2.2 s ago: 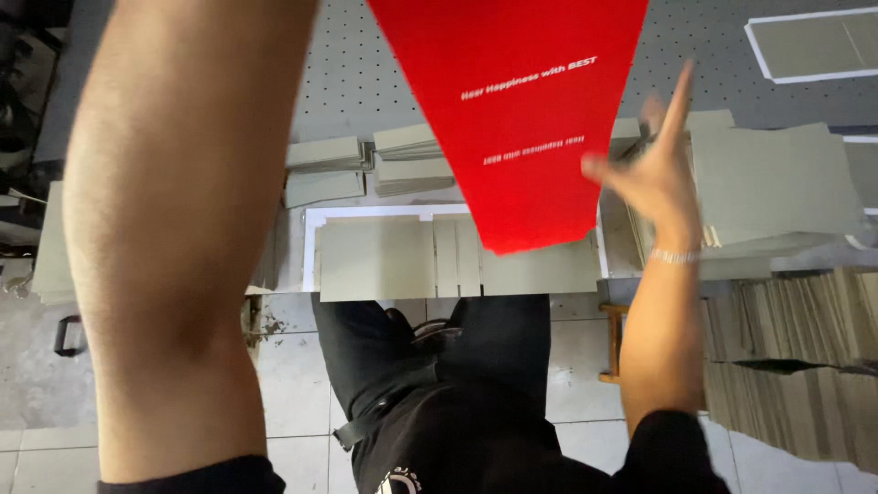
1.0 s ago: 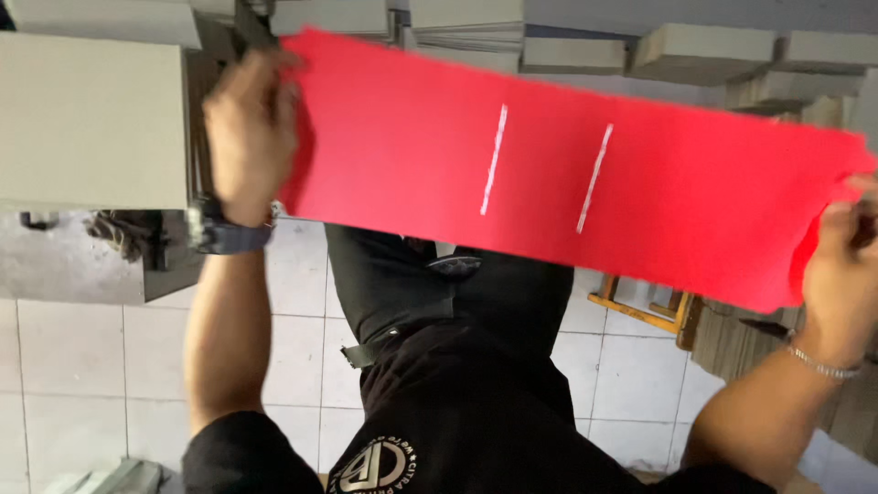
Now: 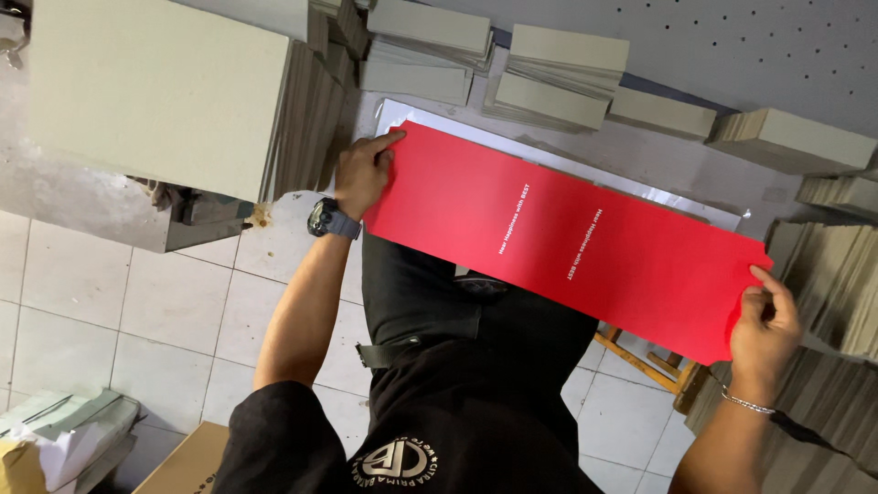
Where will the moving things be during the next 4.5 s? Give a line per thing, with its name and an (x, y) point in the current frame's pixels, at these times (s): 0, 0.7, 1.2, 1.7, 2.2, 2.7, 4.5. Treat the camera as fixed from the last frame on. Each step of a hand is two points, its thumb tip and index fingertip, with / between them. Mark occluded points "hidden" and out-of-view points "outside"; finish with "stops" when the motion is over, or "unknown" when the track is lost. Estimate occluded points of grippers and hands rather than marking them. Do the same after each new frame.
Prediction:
red printed cover sheet: (551, 233) (522, 225) (518, 218) (526, 213) (539, 215) (535, 210) outside
left hand: (386, 154)/(402, 132) (382, 154)/(394, 134) (382, 151)/(392, 130) (417, 145)/(399, 122) (437, 164)/(407, 129) (436, 163)/(407, 130) unknown
right hand: (757, 293)/(755, 268) (721, 262)/(720, 244) (714, 258)/(719, 238) (703, 253)/(731, 234) (468, 193)/(502, 159) (561, 214)/(606, 190) (778, 62)/outside

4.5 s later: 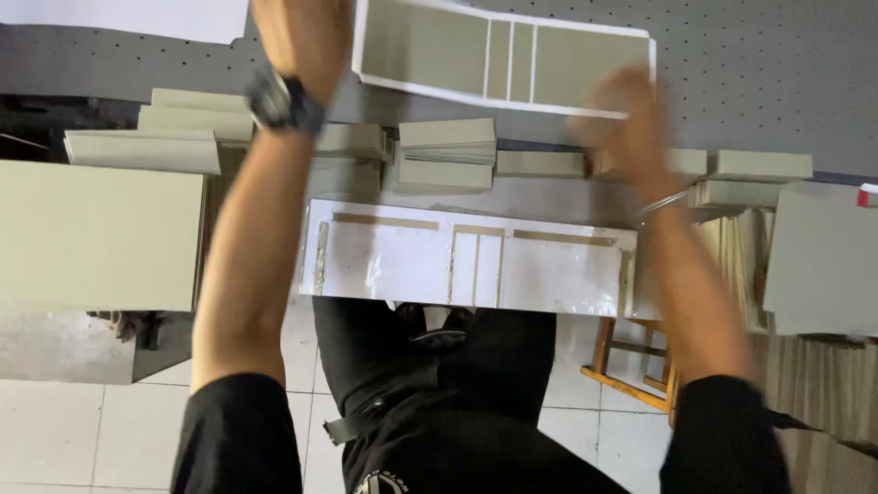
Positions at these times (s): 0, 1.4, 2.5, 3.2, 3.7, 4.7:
red printed cover sheet: (505, 62) (662, 95) stops
narrow grey cardboard strip: hidden (495, 196) (489, 282) (492, 278) (500, 276) (500, 276)
narrow grey cardboard strip: hidden (452, 137) (464, 279) (468, 274) stops
large grey cardboard panel: hidden hidden (836, 257) (836, 257) (836, 257) (863, 479)
right hand: (608, 123)/(626, 71) (518, 227)/(525, 219) (493, 294)/(492, 310) (520, 286)/(505, 304) (820, 363)/outside outside

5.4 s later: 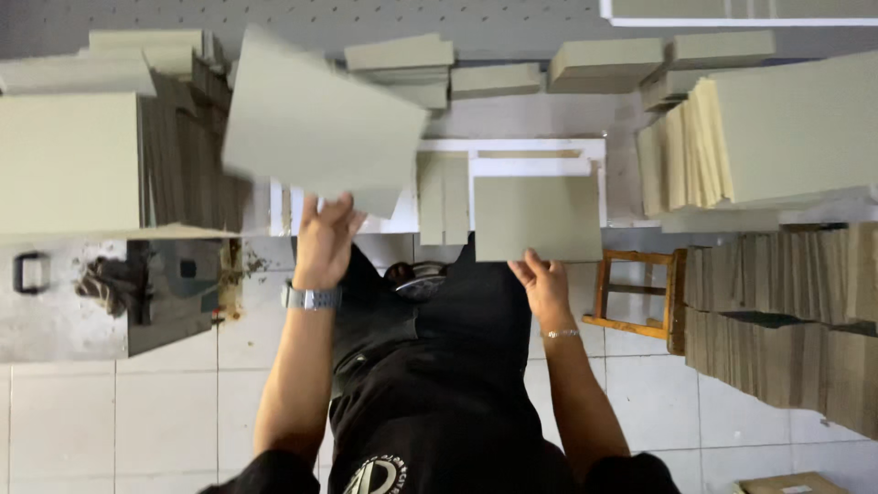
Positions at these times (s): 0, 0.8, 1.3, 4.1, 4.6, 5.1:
red printed cover sheet: hidden hidden hidden hidden (618, 83) (488, 216)
large grey cardboard panel: (536, 217) (532, 194) (532, 194) (532, 194) (532, 194) hidden
large grey cardboard panel: (322, 123) (358, 207) (356, 202) (352, 188) (352, 188) hidden
left hand: (349, 202)/(334, 191) (383, 243)/(371, 242) (389, 236)/(378, 240) (528, 250)/(545, 221) (451, 141)/(437, 110) (309, 190)/(300, 172)
right hand: (530, 251)/(536, 259) (456, 238)/(466, 221) (404, 202)/(409, 173) unknown

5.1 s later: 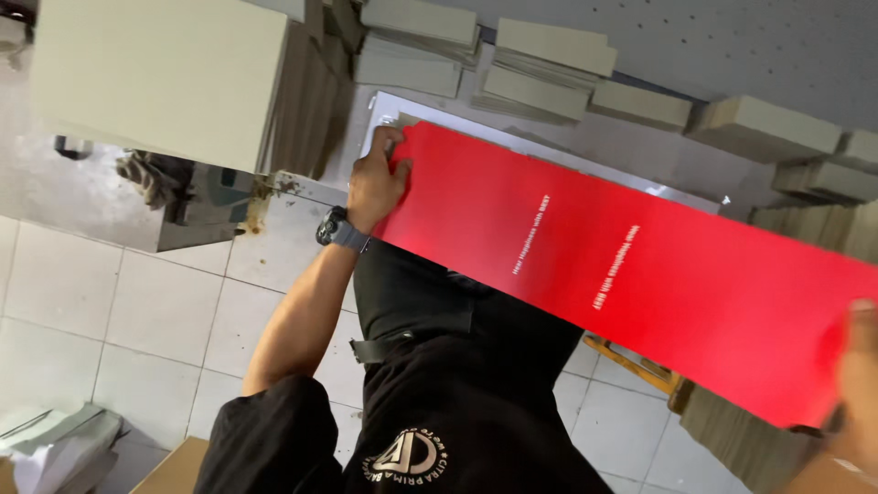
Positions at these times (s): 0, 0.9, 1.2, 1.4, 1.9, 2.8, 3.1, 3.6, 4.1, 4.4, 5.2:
red printed cover sheet: (583, 254) (534, 229) (542, 226) (557, 224) (564, 224) (556, 225) (567, 221) (560, 220) (559, 220) (560, 209) (558, 227)
left hand: (403, 163)/(399, 141) (384, 158)/(395, 129) (382, 155)/(397, 129) (383, 157)/(394, 133) (380, 158)/(388, 131) (396, 153)/(389, 133) (435, 160)/(404, 126) (426, 160)/(401, 126) (427, 159)/(402, 126) (428, 158)/(404, 124) (418, 233)/(417, 183)
right hand: (865, 302)/(856, 312) (736, 271)/(735, 256) (726, 258)/(725, 253) (707, 257)/(709, 249) (691, 234)/(698, 225) (681, 233)/(696, 222) (564, 174)/(614, 156) (562, 208)/(605, 181) (508, 192)/(550, 163) (504, 192)/(541, 161) (607, 293)/(633, 255)

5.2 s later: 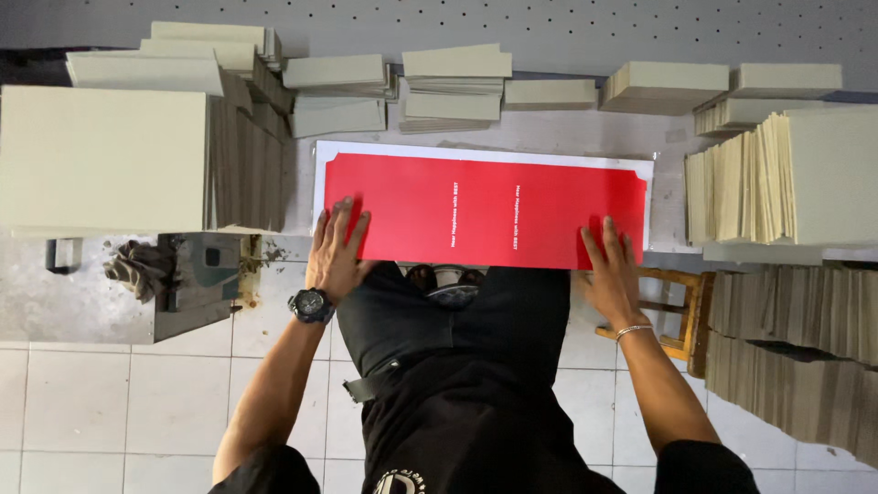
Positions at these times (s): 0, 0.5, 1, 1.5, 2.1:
red printed cover sheet: (484, 211) (495, 170) outside stops
narrow grey cardboard strip: hidden hidden hidden (447, 60) (481, 126)
left hand: (381, 257)/(367, 211) (319, 184)/(324, 173) outside (376, 121)/(376, 93) (408, 188)/(400, 167)
right hand: (573, 268)/(581, 226) (666, 203)/(673, 197) outside (466, 125)/(469, 96) (483, 162)/(490, 158)

